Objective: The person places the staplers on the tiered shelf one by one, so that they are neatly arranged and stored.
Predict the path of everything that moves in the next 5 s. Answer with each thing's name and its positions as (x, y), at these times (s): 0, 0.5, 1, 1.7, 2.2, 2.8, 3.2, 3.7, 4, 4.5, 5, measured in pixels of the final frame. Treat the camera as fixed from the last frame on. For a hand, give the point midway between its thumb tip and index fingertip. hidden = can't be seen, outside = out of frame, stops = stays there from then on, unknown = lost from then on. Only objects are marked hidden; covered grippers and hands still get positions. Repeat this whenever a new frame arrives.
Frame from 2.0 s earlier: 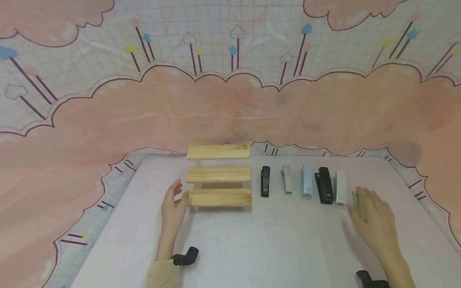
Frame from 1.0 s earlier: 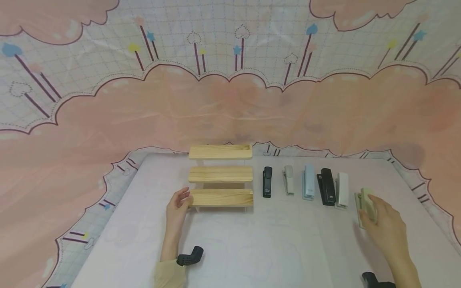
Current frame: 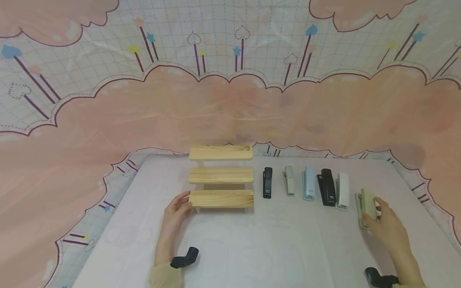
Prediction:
pale green stapler: (367, 208) (367, 207) (367, 207) (367, 208) (368, 207) (368, 199) (362, 191) (347, 181) (334, 176) (314, 171) (297, 165)
right hand: (365, 204) (366, 202) (366, 202) (366, 202) (367, 202) (367, 196) (361, 189) (344, 179) (332, 174) (311, 168) (295, 163)

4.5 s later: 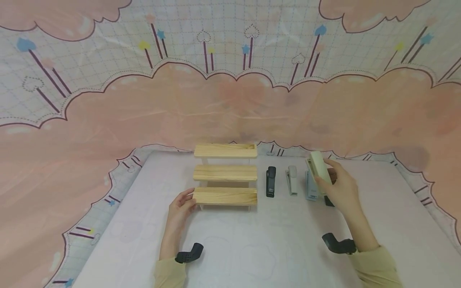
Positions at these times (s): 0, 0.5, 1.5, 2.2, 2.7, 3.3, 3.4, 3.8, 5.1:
pale green stapler: (319, 170) (302, 164) (277, 152) (258, 146) (241, 142) (224, 140) (222, 140) (216, 139) (202, 144)
right hand: (316, 167) (300, 162) (275, 151) (258, 144) (242, 140) (225, 137) (223, 137) (215, 135) (201, 140)

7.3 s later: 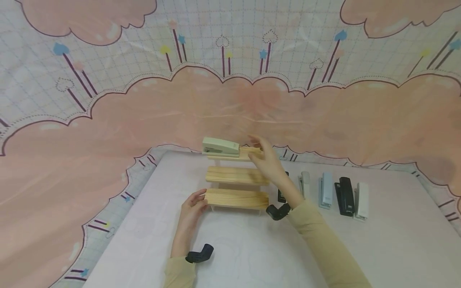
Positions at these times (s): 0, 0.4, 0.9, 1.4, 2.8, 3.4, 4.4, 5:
right hand: (244, 144) (262, 150) (282, 169) (302, 182) (358, 193) (363, 199) (364, 204) (367, 205)

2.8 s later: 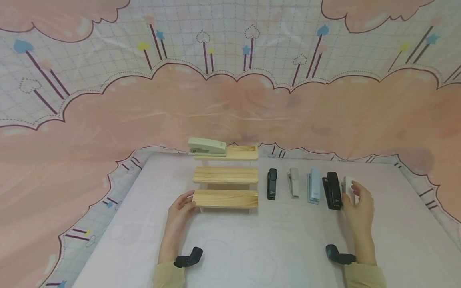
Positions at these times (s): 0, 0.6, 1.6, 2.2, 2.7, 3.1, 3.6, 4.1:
white stapler: (349, 191) (350, 192) (351, 196) (352, 197) (355, 194) (355, 190) (350, 186) (347, 182)
right hand: (344, 188) (349, 194) (350, 198) (353, 199) (356, 195) (355, 191) (351, 187) (347, 183)

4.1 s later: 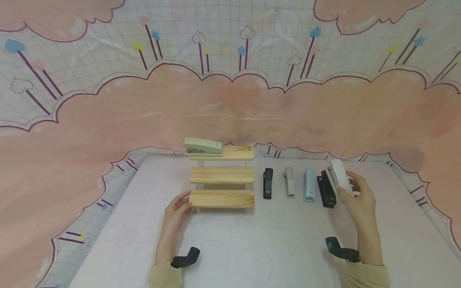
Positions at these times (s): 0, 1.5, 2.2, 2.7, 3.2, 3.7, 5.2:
white stapler: (340, 178) (295, 151) (267, 148) (255, 148) (249, 148) (245, 148) (242, 146)
right hand: (340, 179) (294, 153) (268, 148) (255, 147) (249, 148) (245, 146) (241, 142)

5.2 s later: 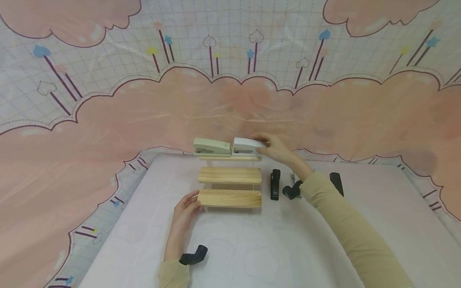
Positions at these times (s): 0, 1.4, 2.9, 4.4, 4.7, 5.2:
right hand: (248, 143) (274, 137) (336, 177) (334, 189) stops

